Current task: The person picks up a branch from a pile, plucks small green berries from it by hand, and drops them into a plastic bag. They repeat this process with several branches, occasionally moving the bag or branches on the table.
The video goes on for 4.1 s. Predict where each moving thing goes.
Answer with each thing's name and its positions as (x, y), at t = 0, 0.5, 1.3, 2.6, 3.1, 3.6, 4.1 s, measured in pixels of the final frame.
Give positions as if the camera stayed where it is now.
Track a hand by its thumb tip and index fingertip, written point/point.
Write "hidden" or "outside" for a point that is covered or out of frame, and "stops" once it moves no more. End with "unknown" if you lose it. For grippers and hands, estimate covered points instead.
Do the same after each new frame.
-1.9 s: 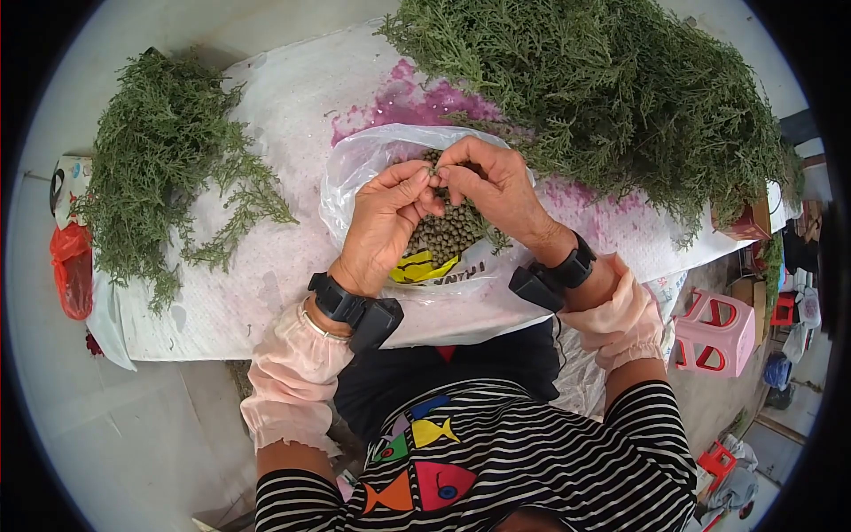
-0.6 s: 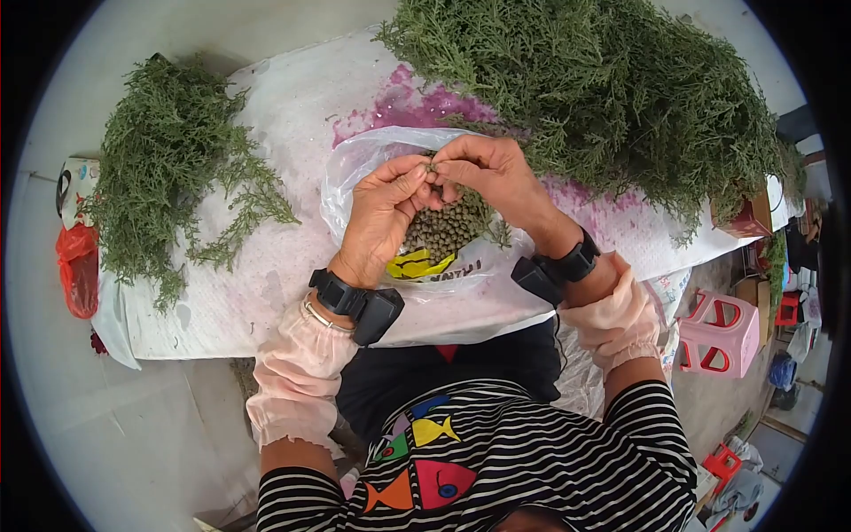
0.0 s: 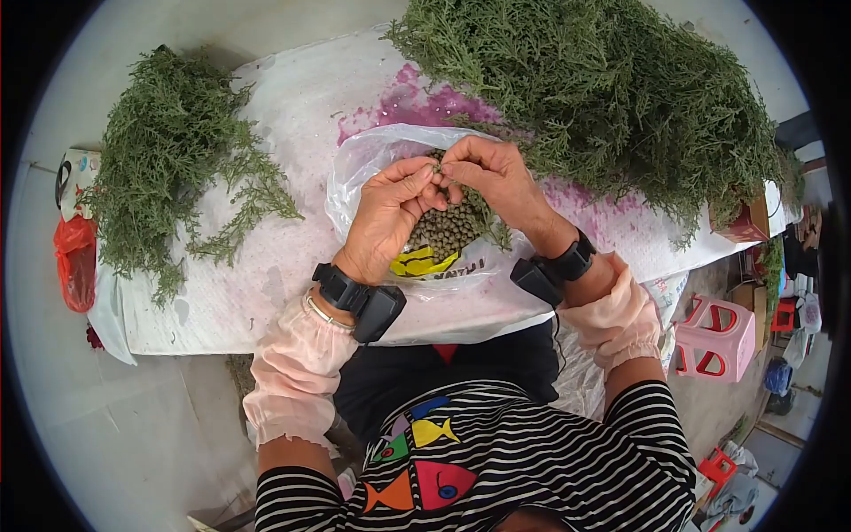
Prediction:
small cypress sprig with berries: (479, 210) (480, 212) (482, 216) (511, 354) (542, 387) (512, 389) (512, 376)
left hand: (421, 169)/(436, 166) (422, 169)/(434, 167) (424, 171)/(434, 173) (392, 282)/(423, 272) (379, 296)/(403, 292) (448, 358)/(467, 314) (455, 352)/(467, 317)
right hand: (450, 168)/(447, 174) (451, 169)/(447, 174) (449, 173)/(447, 178) (540, 296)/(514, 309) (558, 353)/(527, 350) (514, 355)/(494, 343) (503, 337)/(491, 327)

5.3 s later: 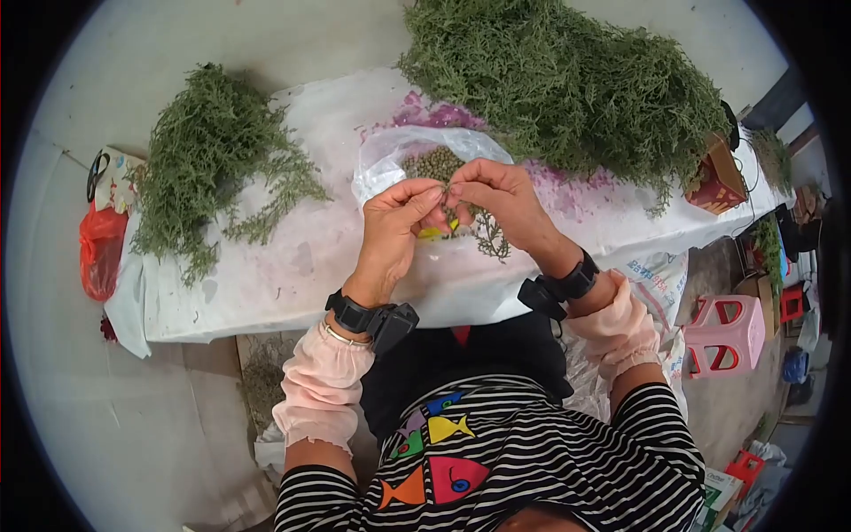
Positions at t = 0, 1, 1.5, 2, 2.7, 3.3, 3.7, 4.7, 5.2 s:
small cypress sprig with berries: (483, 226) (449, 169) (454, 172) (453, 173) (453, 175) (450, 179) stops
left hand: (432, 191)/(440, 184) (407, 146)/(415, 141) (410, 147)/(420, 145) (410, 148)/(419, 146) (411, 149)/(420, 148) (411, 153)/(420, 151) stops
right hand: (459, 189)/(454, 191) (430, 145)/(425, 148) (431, 145)/(427, 149) (431, 145)/(427, 149) (430, 146)/(426, 151) stops

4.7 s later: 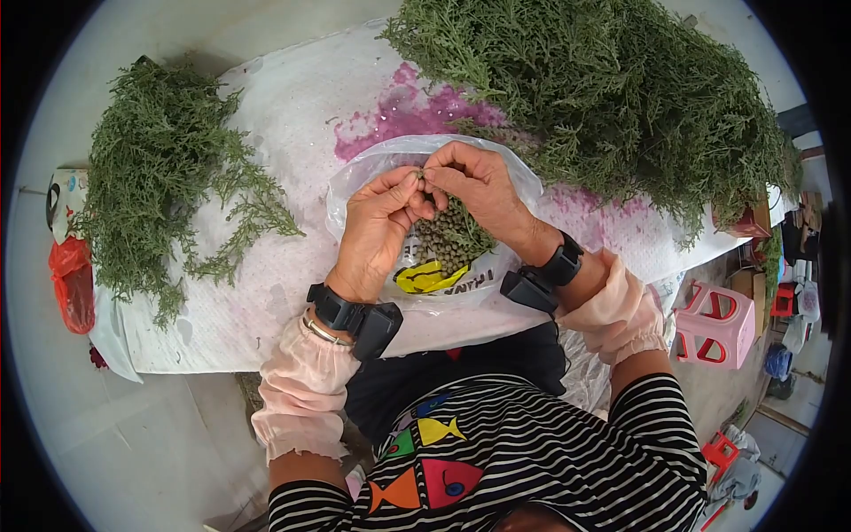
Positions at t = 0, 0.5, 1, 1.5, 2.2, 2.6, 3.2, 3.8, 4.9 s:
small cypress sprig with berries: (460, 218) (458, 222) (475, 199) hidden hidden hidden hidden hidden hidden
leafy green cypress sprig: hidden hidden hidden hidden (477, 144) (469, 164) (482, 204) (474, 219) (461, 228)
left hand: (408, 175)/(423, 179) (406, 178)/(421, 175) (455, 206)/(458, 179) (166, 220)/(150, 208) (473, 156)/(475, 145) (459, 169)/(460, 165) (432, 172)/(436, 153) (428, 173)/(436, 173) (429, 173)/(429, 168)
right hand: (434, 173)/(429, 176) (430, 177)/(429, 181) (467, 153)/(456, 145) (479, 87)/(494, 56) (517, 177)/(499, 174) (486, 119)/(472, 113) (466, 160)/(450, 154) (458, 173)/(449, 169) (450, 183)/(442, 181)

